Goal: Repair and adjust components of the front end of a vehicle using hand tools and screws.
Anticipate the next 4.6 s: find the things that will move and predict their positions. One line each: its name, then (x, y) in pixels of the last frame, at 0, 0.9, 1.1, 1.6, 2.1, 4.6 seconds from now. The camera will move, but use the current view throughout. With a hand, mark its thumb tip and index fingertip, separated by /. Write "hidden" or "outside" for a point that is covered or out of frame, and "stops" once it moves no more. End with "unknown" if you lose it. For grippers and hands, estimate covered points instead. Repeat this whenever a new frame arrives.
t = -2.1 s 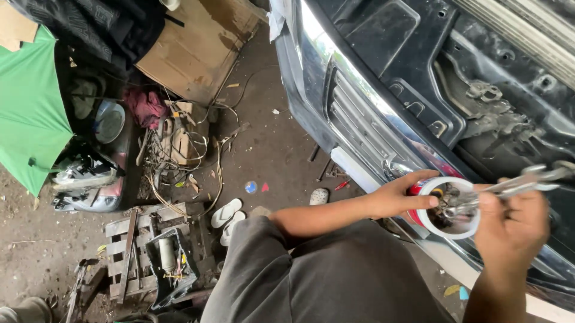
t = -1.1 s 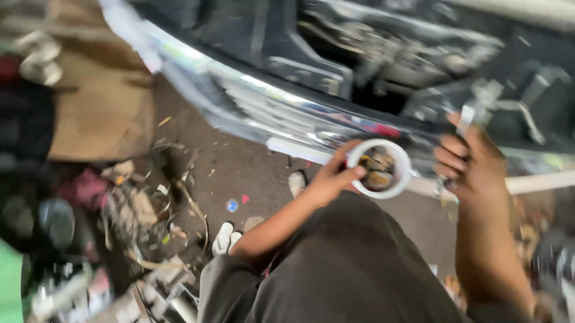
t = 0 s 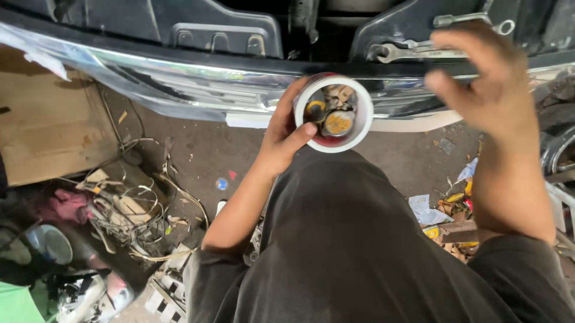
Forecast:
red and white plastic cup: (332, 112) (354, 112) (371, 104) (398, 118) (454, 121) (286, 104)
stubby yellow and black screwdriver: (314, 109) hidden hidden (397, 29) hidden (296, 34)
metal radiator cap with yellow label: (338, 123) (354, 124) (374, 115) (396, 132) (446, 134) (276, 122)
left hand: (313, 126)/(302, 81) (335, 110)/(343, 94) (351, 109)/(361, 88) (397, 41)/(386, 18) (418, 62)/(416, 55) outside
right hand: (432, 77)/(439, 45) (370, 137)/(381, 76) (384, 134)/(399, 74) (422, 143)/(428, 91) (479, 148)/(485, 100) (297, 132)/(314, 88)

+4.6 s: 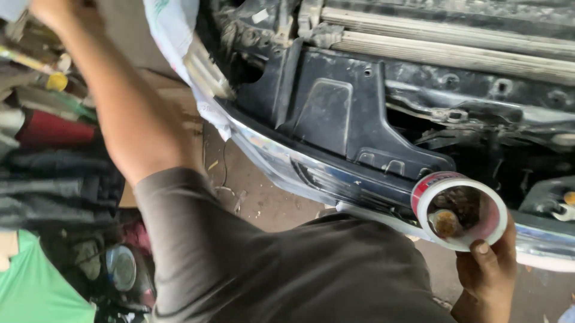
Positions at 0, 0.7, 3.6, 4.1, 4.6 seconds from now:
red and white plastic cup: (459, 211) (433, 191) (450, 212) (444, 205) (435, 208)
metal radiator cap with yellow label: (444, 223) (421, 200) (436, 222) (432, 216) (423, 216)
left hand: outside/(160, 9) (260, 20)/(257, 27) unknown
right hand: (479, 243)/(488, 203) (451, 220)/(475, 186) (461, 240)/(481, 193) (459, 237)/(476, 193) (450, 239)/(466, 195)

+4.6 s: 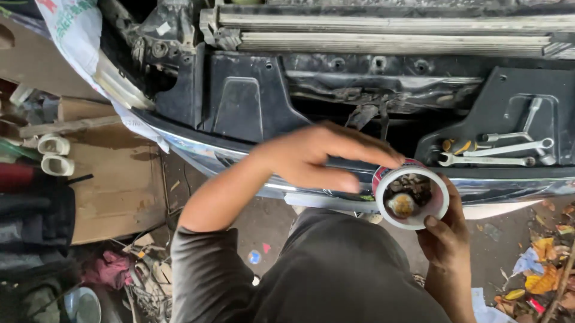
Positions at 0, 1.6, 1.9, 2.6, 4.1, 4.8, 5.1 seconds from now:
red and white plastic cup: (411, 195) (433, 188) (430, 186) (388, 204) (312, 226) (301, 244) (297, 232)
metal radiator cap with yellow label: (402, 205) (425, 200) (422, 197) (384, 218) (308, 238) (300, 241) (294, 243)
right hand: (429, 223)/(437, 177) (475, 211)/(456, 175) (464, 212)/(447, 182) (418, 228)/(408, 190) (321, 251)/(330, 214) (303, 261)/(306, 256) (295, 249)/(299, 238)

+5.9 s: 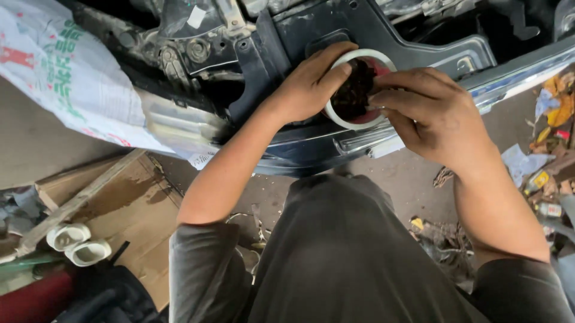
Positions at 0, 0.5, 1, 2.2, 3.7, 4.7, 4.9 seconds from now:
red and white plastic cup: (359, 89) (377, 70) (387, 57) (395, 56) (394, 48) (395, 43) (392, 41)
metal radiator cap with yellow label: (376, 104) (404, 67) (401, 69) (416, 53) (395, 52) (409, 46) (404, 42)
left hand: (345, 68)/(351, 43) (356, 51)/(350, 32) (357, 99)/(356, 25) (362, 102)/(364, 27) (354, 88)/(365, 46) (357, 86)/(368, 41) (354, 83)/(366, 38)
right hand: (390, 109)/(380, 98) (412, 68)/(420, 58) (412, 76)/(417, 62) (429, 59)/(436, 56) (389, 53)/(400, 33) (404, 45)/(419, 24) (402, 44)/(417, 23)

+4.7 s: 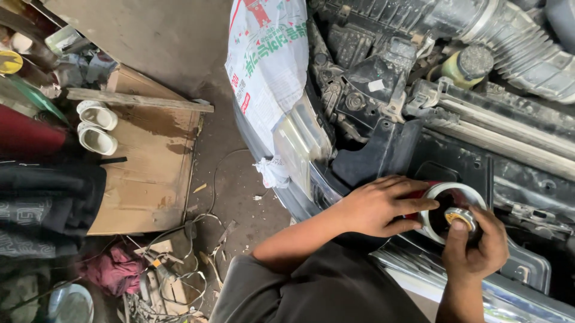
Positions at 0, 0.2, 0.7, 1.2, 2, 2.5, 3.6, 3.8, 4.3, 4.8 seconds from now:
red and white plastic cup: (449, 212) (448, 210) (441, 210) (423, 215) (423, 215) (423, 215) (418, 216) (423, 217) (421, 220) (439, 232)
metal radiator cap with yellow label: (460, 219) (458, 215) (551, 230) (487, 230) (522, 220) hidden (417, 228) stops
small metal bolt with washer: hidden hidden hidden hidden (446, 205) (438, 219) (445, 225) (443, 226) (461, 219) (443, 214)
left hand: (417, 228)/(438, 204) (416, 225)/(437, 202) (421, 215)/(432, 194) (439, 201)/(436, 193) (444, 211)/(446, 200) (435, 227)/(433, 221) (415, 255)/(421, 202) (418, 251)/(420, 204) (407, 252)/(407, 205) (404, 211)/(404, 201)
right hand: (457, 217)/(472, 209) (456, 215)/(471, 208) (561, 243)/(566, 230) (515, 233)/(492, 226) (533, 229)/(534, 203) (446, 252)/(438, 233) (453, 230)/(456, 218) (443, 236)/(445, 221) (457, 219)/(461, 209) (443, 217)/(452, 210)

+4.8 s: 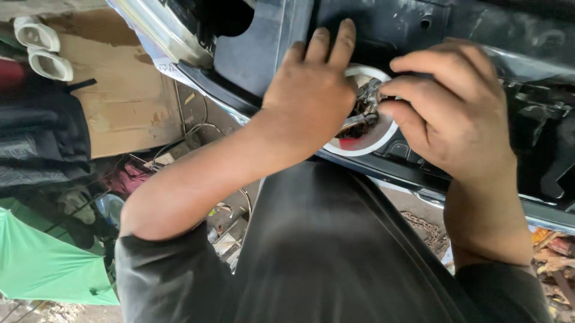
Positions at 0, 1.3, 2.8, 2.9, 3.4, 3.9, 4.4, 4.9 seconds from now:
small metal bolt with washer: (378, 96) (405, 88) (393, 101) (394, 102) (393, 88) (390, 96) (387, 93) (389, 90)
left hand: (341, 96)/(343, 80) (390, 97)/(388, 86) (384, 114)/(385, 87) (379, 117)/(383, 91) (385, 105)/(380, 96) (377, 111)/(378, 91) (375, 101)/(375, 91) (384, 102)/(382, 89)
right hand: (380, 101)/(393, 87) (391, 105)/(423, 71) (394, 108)/(403, 87) (396, 107)/(403, 84) (397, 103)/(407, 81) (391, 103)/(404, 81) (388, 107)/(400, 85) (395, 103)/(404, 85)

